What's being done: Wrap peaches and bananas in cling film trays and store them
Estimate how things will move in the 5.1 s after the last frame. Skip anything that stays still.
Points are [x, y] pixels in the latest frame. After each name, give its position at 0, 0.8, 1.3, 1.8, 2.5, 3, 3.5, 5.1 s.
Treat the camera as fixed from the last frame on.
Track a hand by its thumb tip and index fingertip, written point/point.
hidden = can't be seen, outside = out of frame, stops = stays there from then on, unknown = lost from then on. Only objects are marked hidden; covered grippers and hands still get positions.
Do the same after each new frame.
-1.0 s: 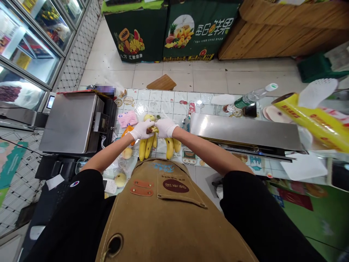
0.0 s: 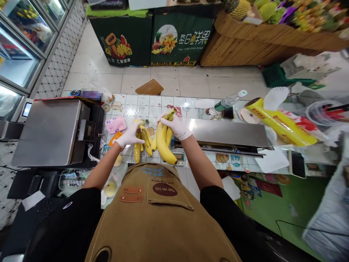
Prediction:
yellow banana bunch: [165, 140] [151, 140] [146, 134] [147, 134] [165, 143] [166, 146] [167, 148] [159, 142]
left hand: [145, 141]/[144, 125] [149, 135]/[154, 134] [140, 127]/[149, 130] [143, 140]/[153, 130] [157, 151]/[159, 126] [152, 139]/[152, 130] [157, 131]/[161, 122] [149, 122]/[158, 132]
right hand: [156, 118]/[160, 120] [156, 115]/[152, 120] [159, 139]/[157, 122] [160, 141]/[157, 124] [169, 135]/[163, 128] unknown

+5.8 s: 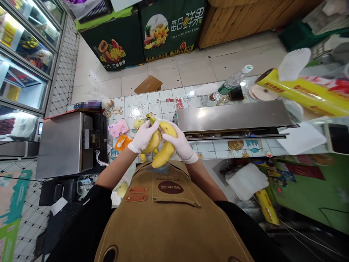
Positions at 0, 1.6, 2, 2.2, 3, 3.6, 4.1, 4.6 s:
yellow banana bunch: [166, 144] [160, 134] [163, 138] [157, 136] [150, 141] [150, 141] [138, 143] [156, 150]
yellow banana bunch: [150, 142] [150, 142] [150, 142] [151, 140] [145, 138] [142, 138] stops
single yellow banana: [153, 143] hidden [109, 199] stops
left hand: [161, 119]/[159, 124] [96, 191]/[95, 192] [132, 144]/[131, 143] [143, 134]/[142, 134] [140, 132]/[141, 134] [120, 119]/[121, 134] [115, 115]/[126, 123] unknown
right hand: [161, 134]/[161, 120] [160, 125]/[155, 126] [164, 129]/[157, 130] [160, 130]/[152, 131] [151, 133]/[147, 133] [149, 131]/[146, 131] [139, 135]/[138, 127] [152, 134]/[142, 139]

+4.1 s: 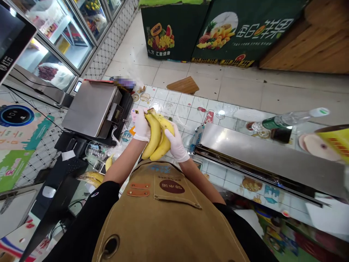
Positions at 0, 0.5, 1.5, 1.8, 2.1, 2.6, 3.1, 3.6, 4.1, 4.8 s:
yellow banana bunch: [158, 136] [171, 150] [263, 176] [295, 166] [287, 164] [285, 166] [270, 161] [287, 169] [275, 163] [269, 162]
right hand: [164, 129]/[166, 121] [175, 133]/[163, 134] [284, 175]/[264, 167] [314, 158]/[298, 157] [304, 168]/[296, 158] [307, 180]/[299, 170] [293, 167]/[284, 159] [294, 181]/[316, 154] [271, 175]/[273, 158] [270, 165]/[265, 155]

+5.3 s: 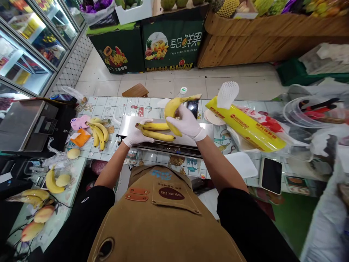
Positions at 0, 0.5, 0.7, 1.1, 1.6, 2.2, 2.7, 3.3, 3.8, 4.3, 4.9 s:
yellow banana bunch: [162, 127] [166, 128] [165, 129] [158, 132] [156, 134] [155, 125] [158, 133] [161, 128] stops
left hand: [155, 138]/[153, 122] [155, 138]/[153, 124] [155, 140]/[155, 125] [156, 141]/[154, 128] [156, 139]/[154, 125] [151, 143]/[146, 116] [152, 142]/[144, 126] [151, 135]/[146, 120] [122, 142]/[122, 140] [137, 140]/[136, 145] [131, 140]/[134, 146]
right hand: [164, 118]/[165, 109] [171, 115]/[179, 95] unknown

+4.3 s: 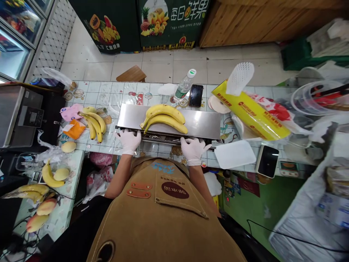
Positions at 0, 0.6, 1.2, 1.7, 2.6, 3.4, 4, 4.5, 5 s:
clear cling film sheet: [161, 139] [164, 141] [164, 160] [175, 151] [171, 102] [167, 117] [166, 124] [165, 126] [165, 129]
left hand: [139, 131]/[137, 137] [133, 132]/[135, 138] [122, 157]/[120, 169] [110, 133]/[115, 146] [154, 95]/[156, 102] [158, 123]/[155, 104] [149, 134]/[152, 108] [152, 133]/[151, 111] [152, 132]/[150, 114]
right hand: [182, 138]/[181, 143] [190, 143]/[187, 147] [212, 179]/[210, 191] [251, 169]/[245, 186] [196, 90]/[186, 99] [177, 126]/[178, 108] [177, 144]/[179, 109] [177, 130]/[175, 114] [175, 136]/[174, 116]

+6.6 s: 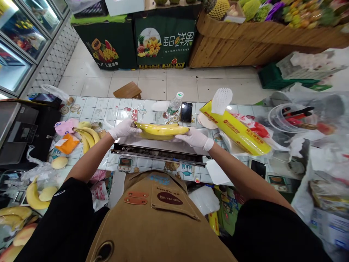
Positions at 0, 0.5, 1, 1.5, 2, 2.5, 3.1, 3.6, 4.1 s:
yellow banana bunch: [161, 130] [159, 134] [158, 135] [157, 134] [157, 141] [157, 157] [157, 170] stops
clear cling film sheet: [160, 137] [158, 136] [157, 136] [156, 133] [157, 137] [157, 151] [156, 164] stops
left hand: [143, 133]/[141, 131] [143, 128]/[139, 131] [140, 122]/[136, 121] [141, 118]/[138, 125] [135, 120]/[138, 132] [131, 133]/[136, 142] [132, 151]/[137, 155] unknown
right hand: [173, 137]/[171, 137] [171, 131]/[174, 140] [178, 126]/[175, 136] [181, 125]/[173, 131] [179, 129]/[174, 139] [184, 146]/[172, 143] [181, 163]/[169, 158] [177, 168]/[171, 159] [174, 170]/[172, 161]

